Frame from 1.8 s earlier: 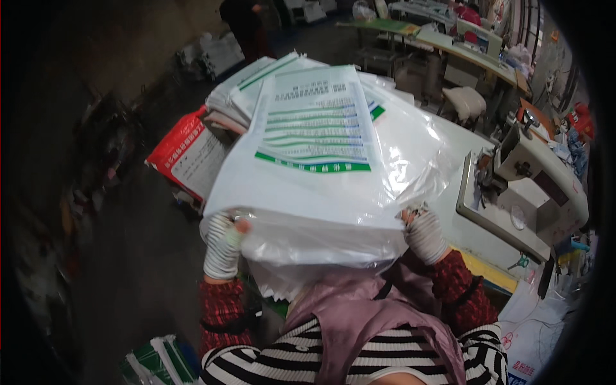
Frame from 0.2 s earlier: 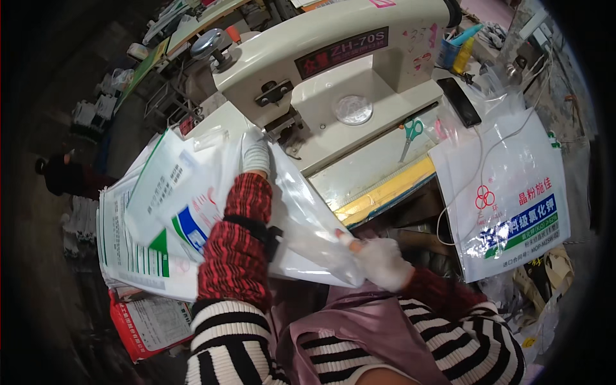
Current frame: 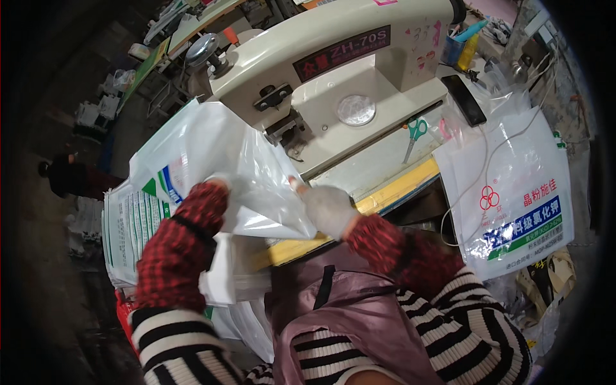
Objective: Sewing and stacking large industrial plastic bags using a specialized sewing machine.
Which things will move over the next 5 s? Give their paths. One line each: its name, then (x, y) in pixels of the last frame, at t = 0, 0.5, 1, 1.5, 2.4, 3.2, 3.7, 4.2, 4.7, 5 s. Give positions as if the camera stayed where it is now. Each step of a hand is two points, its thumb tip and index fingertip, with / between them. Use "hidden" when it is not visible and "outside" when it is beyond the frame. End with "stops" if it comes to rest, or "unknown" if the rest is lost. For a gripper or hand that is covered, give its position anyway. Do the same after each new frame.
white printed plastic bag with clear liner: (212, 164) (206, 196) (204, 200) (193, 178) (206, 177) (200, 190) (201, 200) (190, 193) (192, 192) (210, 205)
left hand: (234, 176)/(229, 170) (304, 249)/(298, 234) (317, 283)/(317, 273) (289, 259)/(284, 256) (317, 231)/(311, 225) (292, 249)/(300, 242) (320, 266)/(317, 261) (311, 246)/(309, 240) (312, 228)/(317, 223) (300, 229)/(300, 231)
right hand: (311, 198)/(299, 182) (288, 197)/(286, 162) (311, 201)/(282, 192) (283, 180)/(282, 150) (301, 198)/(301, 172) (292, 210)/(294, 177) (300, 206)/(298, 183) (284, 182)/(286, 163) (300, 192)/(289, 165) (295, 194)/(287, 165)

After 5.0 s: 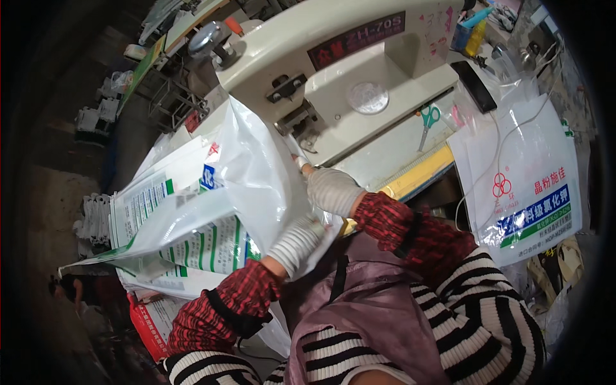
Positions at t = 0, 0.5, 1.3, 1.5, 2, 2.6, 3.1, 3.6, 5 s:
white printed plastic bag with clear liner: (226, 202) (222, 201) (227, 197) (219, 198) (223, 205) (178, 157) (142, 215) (169, 244) (189, 274)
left hand: (321, 223)/(320, 225) (288, 218)/(279, 205) (310, 188)/(310, 187) (304, 188)/(309, 189) (348, 239)/(343, 229) (287, 143)/(284, 152) (228, 233)/(243, 224) (158, 290)/(165, 280) (250, 332)/(250, 327)
right hand: (314, 187)/(305, 157) (311, 230)/(307, 224) (325, 207)/(314, 200) (322, 188)/(309, 187) (317, 197)/(319, 195) (306, 184)/(313, 190) (252, 177)/(245, 173) (270, 295)/(261, 292) (254, 257)/(251, 257)

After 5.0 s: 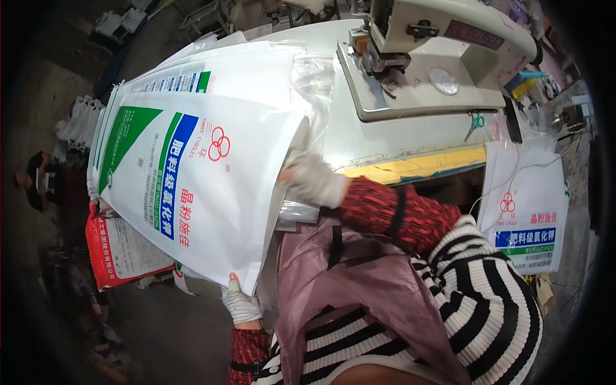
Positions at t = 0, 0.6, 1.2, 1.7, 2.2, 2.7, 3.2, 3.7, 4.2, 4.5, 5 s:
white printed plastic bag with clear liner: (193, 178) (192, 179) (207, 267) (221, 252) (224, 249) (201, 241) stops
white printed plastic bag with clear liner: (207, 82) (207, 82) (207, 82) (207, 82) (207, 82) (207, 82) (206, 122) (195, 125) (198, 123) (193, 130) (213, 148)
left hand: (235, 272)/(233, 267) (240, 272)/(240, 271) (268, 322)/(268, 328) (267, 302)/(272, 305) (258, 296)/(242, 299) (302, 141)/(298, 127) (294, 132)/(293, 136) (229, 118)/(234, 122) (269, 126)/(266, 125) (205, 123)/(211, 130) (229, 218)/(220, 221)
right hand: (287, 177)/(280, 177) (296, 142)/(305, 132) (299, 265)/(298, 256) (262, 227)/(264, 227) (286, 233)/(282, 227) (327, 216)/(322, 212) (310, 131)/(310, 135) (324, 138)/(327, 147) (290, 122)/(290, 126) (331, 145)/(337, 141) (320, 128)/(318, 115)

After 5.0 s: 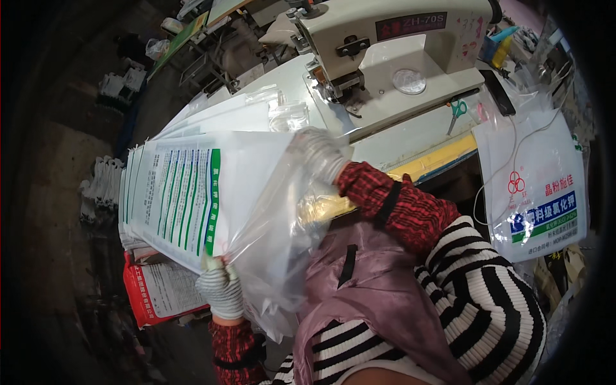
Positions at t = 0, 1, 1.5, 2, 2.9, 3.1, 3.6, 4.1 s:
white printed plastic bag with clear liner: (217, 200) (216, 212) (215, 250) (212, 234) (220, 234) (219, 203) (278, 176) (262, 130)
left hand: (231, 254)/(224, 257) (256, 307)/(248, 295) (287, 272)/(276, 257) (218, 308)/(210, 310) (166, 319)/(173, 314) (115, 180)/(126, 184) (323, 108)/(313, 106) (287, 138)/(285, 139)
right hand: (296, 167)/(292, 156) (269, 137)/(267, 128) (266, 220)/(264, 218) (311, 218)/(301, 218) (315, 224)/(309, 222) (317, 232)/(315, 224) (417, 236)/(415, 208) (354, 141)/(346, 125)

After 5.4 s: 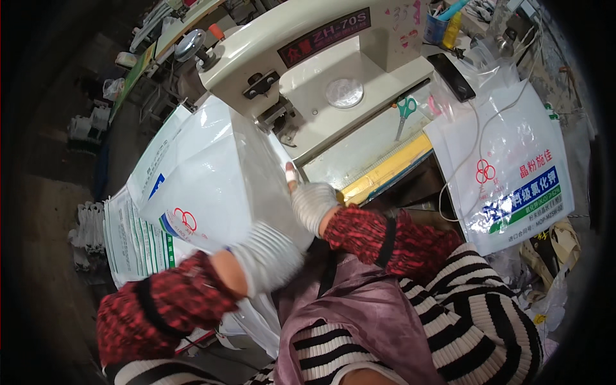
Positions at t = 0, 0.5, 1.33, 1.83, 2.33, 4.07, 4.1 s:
white printed plastic bag with clear liner: (212, 188) (211, 187) (199, 177) (202, 175) (201, 179) (185, 169) (182, 171)
left hand: (309, 246)/(310, 240) (320, 235)/(318, 230) (331, 242)/(321, 235) (300, 242)/(300, 234) (270, 192)/(267, 186) (300, 199)/(298, 194) (291, 189)/(290, 183)
right hand: (294, 194)/(295, 171) (287, 193)/(282, 162) (291, 169)/(287, 151) (286, 167)/(282, 147) (291, 224)/(289, 214) (289, 181)/(301, 179) (286, 178)/(299, 183)

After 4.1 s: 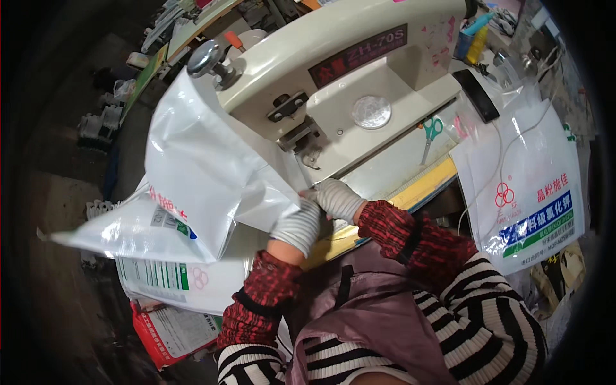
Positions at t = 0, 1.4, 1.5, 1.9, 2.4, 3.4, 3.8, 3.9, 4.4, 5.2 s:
white printed plastic bag with clear liner: (197, 188) (163, 261) (173, 264) (188, 274) (193, 278) (204, 274) (204, 275) (204, 272) (209, 291) (247, 327)
left hand: (312, 210)/(310, 203) (167, 291)/(173, 278) (190, 295)/(195, 281) (226, 312)/(230, 303) (254, 334)/(260, 326) (262, 340)/(270, 331) (257, 332)/(262, 326) (256, 330)/(261, 325) (265, 347)/(270, 345) (301, 362)/(305, 364)
right hand: (308, 199)/(320, 203) (266, 295)/(262, 289) (269, 294)/(265, 288) (270, 347)/(267, 338) (254, 283)/(252, 270) (294, 244)/(302, 230) (293, 241)/(303, 228) (294, 241)/(303, 229) (288, 274)/(295, 263) (262, 288)/(263, 293)

